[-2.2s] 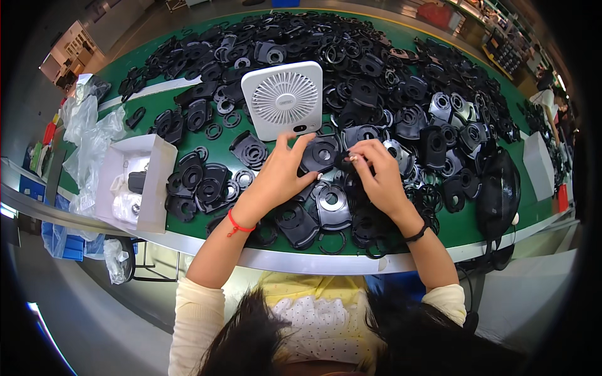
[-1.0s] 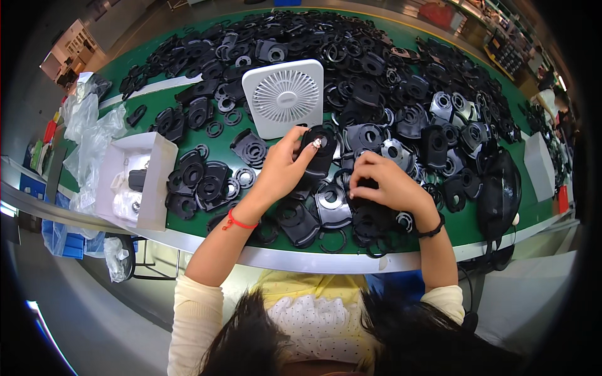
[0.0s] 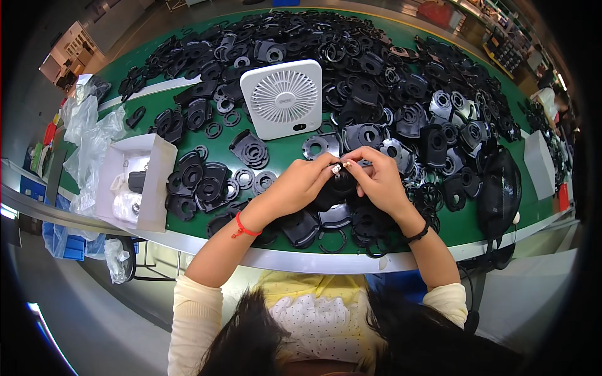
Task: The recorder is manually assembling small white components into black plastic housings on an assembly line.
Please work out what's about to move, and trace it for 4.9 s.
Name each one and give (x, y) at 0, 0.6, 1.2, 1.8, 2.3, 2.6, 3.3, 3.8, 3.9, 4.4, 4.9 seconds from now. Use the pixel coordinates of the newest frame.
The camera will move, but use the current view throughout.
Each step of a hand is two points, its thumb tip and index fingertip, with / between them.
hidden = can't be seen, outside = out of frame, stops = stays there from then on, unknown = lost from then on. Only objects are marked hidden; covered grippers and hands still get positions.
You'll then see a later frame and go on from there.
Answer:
black plastic housing: (335, 185) (336, 186) (335, 171) (334, 171) (344, 173) (342, 181) (339, 183) (350, 170) (384, 114) hidden hidden
black plastic housing: (334, 215) (334, 215) (334, 215) (334, 215) (334, 215) (334, 215) (334, 215) (334, 215) (334, 215) (329, 205) (343, 204)
left hand: (333, 171)/(337, 163) (334, 170)/(337, 164) (336, 171)/(336, 153) (332, 162)/(328, 142) (329, 162)/(329, 158) (330, 167)/(328, 167) (330, 168)/(332, 164) (314, 145)/(321, 140) (312, 141)/(312, 135) (307, 178)/(298, 154) (310, 177)/(299, 148)
right hand: (348, 165)/(345, 163) (348, 162)/(348, 163) (346, 162)/(345, 172) (342, 168)/(349, 176) (352, 156)/(358, 131) (346, 167)/(348, 159) (343, 170)/(347, 170) (366, 162)/(365, 165) (402, 122)/(392, 125) (321, 215)/(315, 178) (335, 188)/(332, 168)

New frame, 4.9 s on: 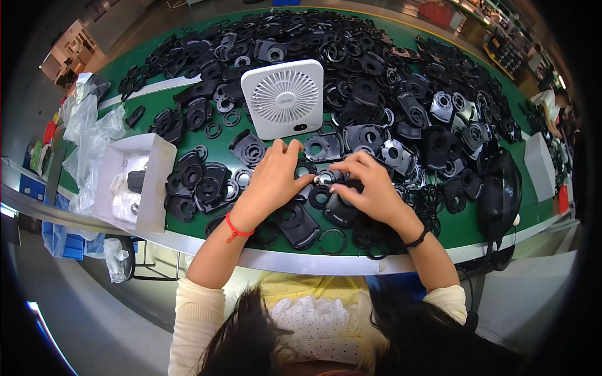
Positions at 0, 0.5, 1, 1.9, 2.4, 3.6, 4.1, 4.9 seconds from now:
black plastic housing: (302, 178) (303, 177) (302, 172) (335, 184) (319, 159) (320, 163) (326, 173) (327, 173)
black plastic housing: (343, 206) (356, 170) (333, 136) stops
thin black ring: (332, 241) (332, 241) (332, 241) (332, 241) (334, 242) (347, 191) (342, 164) (333, 172)
flat black plastic disc: (321, 197) (321, 197) (332, 192) (338, 165) hidden hidden hidden hidden
left hand: (310, 178)/(300, 149) (310, 181)/(297, 150) (308, 171)/(294, 156) (330, 179)/(332, 164) (315, 153)/(311, 140) (316, 154)/(315, 143) (321, 145)/(324, 150) (319, 145)/(325, 156)
right hand: (336, 189)/(333, 169) (350, 168)/(361, 135) (331, 199)/(340, 186) (344, 168)/(358, 167) (332, 254)/(337, 242) (342, 196)/(350, 191) (355, 165)/(350, 150) (350, 173)/(348, 148)

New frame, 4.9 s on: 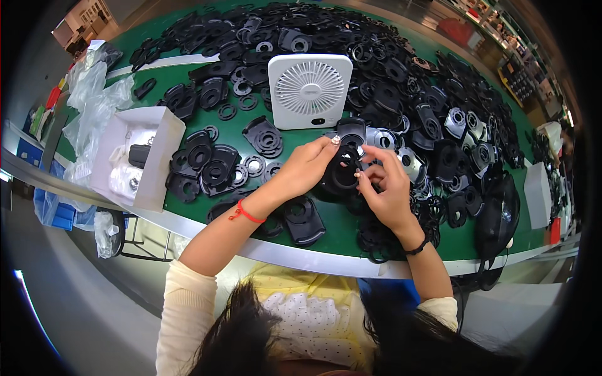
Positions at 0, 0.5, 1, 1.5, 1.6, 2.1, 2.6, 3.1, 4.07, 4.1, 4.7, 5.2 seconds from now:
black plastic housing: (342, 170) (343, 177) (344, 188) (348, 151) (351, 157) (353, 170) (363, 154) (358, 174) (450, 95) (450, 95) hidden hidden
black plastic housing: (262, 136) (262, 136) (262, 136) (262, 136) (262, 136) (262, 136) (262, 136) (262, 136) hidden hidden (275, 144) (306, 167)
left hand: (335, 142)/(338, 153) (340, 158)/(341, 155) (347, 167)/(348, 165) (339, 144)/(332, 131) (344, 154)/(340, 137) (344, 164)/(336, 165) (346, 158)/(346, 161) (345, 157)/(347, 159) (295, 122)/(289, 123) (286, 118)/(280, 119) (281, 161)/(267, 120) (312, 139)/(311, 159)
right hand: (362, 174)/(364, 149) (364, 169)/(364, 149) (358, 173)/(357, 173) (353, 176)/(355, 165) (350, 178)/(349, 166) (358, 171)/(356, 180) (365, 165)/(356, 165) (364, 164)/(366, 157) (441, 130)/(429, 123) (439, 130)/(429, 123) (339, 197)/(342, 182) (344, 186)/(352, 173)

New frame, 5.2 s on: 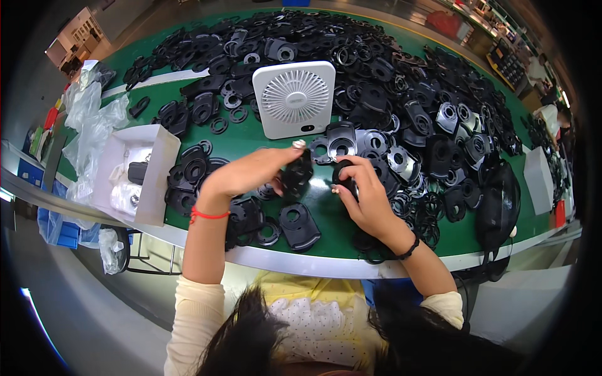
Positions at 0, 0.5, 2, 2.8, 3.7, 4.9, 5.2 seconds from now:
black plastic housing: (295, 175) (333, 181) (327, 180) (330, 189) (332, 192) (340, 177) (343, 176)
thin black ring: hidden hidden (348, 180) (339, 181) (338, 190) hidden hidden
left hand: (300, 147)/(302, 166) (339, 169)/(343, 178) (324, 160)/(324, 159) (330, 170)/(334, 165) (333, 173)/(337, 173) (333, 174)/(343, 154) (335, 170)/(344, 147)
right hand: (335, 190)/(342, 177) (339, 187)/(340, 166) (359, 181)/(352, 173) (352, 171)/(352, 166) (347, 174)/(347, 178) (347, 172)/(342, 182) (346, 175)/(342, 177)

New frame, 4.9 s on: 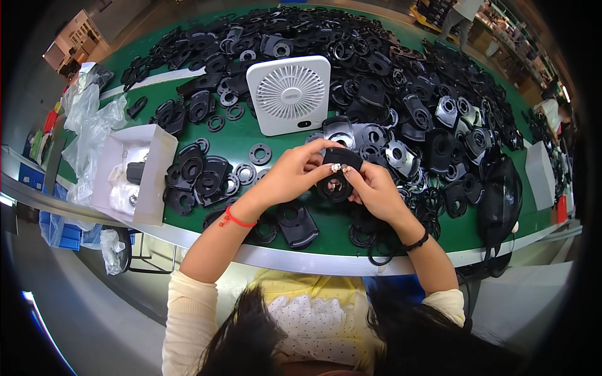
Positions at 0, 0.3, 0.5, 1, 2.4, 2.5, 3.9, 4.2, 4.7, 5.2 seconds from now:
black plastic housing: (339, 173) (341, 172) (342, 170) (353, 160) hidden hidden hidden hidden hidden hidden
black plastic housing: (297, 225) (297, 225) (297, 225) (297, 225) (297, 225) (297, 225) (296, 213) (320, 182) stops
thin black ring: hidden hidden hidden hidden hidden hidden (296, 238) (296, 238) (315, 225) (329, 218)
left hand: (331, 169)/(342, 149) (333, 165)/(342, 142) (333, 166)/(342, 140) (329, 158)/(334, 157) (314, 165)/(317, 141) (311, 171)/(316, 146) (319, 151)/(310, 140) (314, 141)/(303, 135) (317, 148)/(307, 138) (315, 145)/(312, 136)
right hand: (345, 168)/(340, 178) (345, 171)/(341, 173) (347, 170)/(343, 173) (365, 151)/(362, 136) (381, 140)/(380, 124) (354, 167)/(353, 140) (315, 236)/(313, 227) (316, 237)/(313, 222) (315, 239)/(315, 228) (326, 224)/(329, 214)

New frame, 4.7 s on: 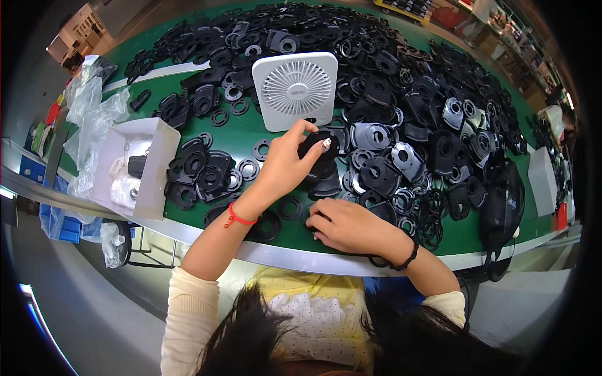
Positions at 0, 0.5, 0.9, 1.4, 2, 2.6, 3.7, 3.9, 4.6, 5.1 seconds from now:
black plastic housing: (319, 153) (322, 150) (334, 166) (335, 181) (340, 184) (347, 166) (347, 160) (347, 176) (427, 97) hidden
thin black ring: (318, 224) (333, 217) (345, 156) (344, 172) (345, 181) hidden hidden hidden hidden hidden
left hand: (323, 146)/(312, 135) (320, 143)/(318, 133) (325, 145)/(333, 145) (334, 158)/(338, 156) (340, 164)/(341, 163) (340, 169)/(343, 149) (329, 149)/(332, 146) (336, 162)/(335, 160) (328, 156)/(322, 138) (330, 185)/(318, 142)
right hand: (318, 238)/(318, 227) (329, 223)/(333, 213) (358, 165)/(358, 140) (355, 165)/(357, 156) (355, 164)/(354, 167) (354, 162)/(348, 183) (368, 153)/(370, 132) (356, 167)/(353, 157) (437, 118)/(424, 115) (346, 216)/(359, 203)

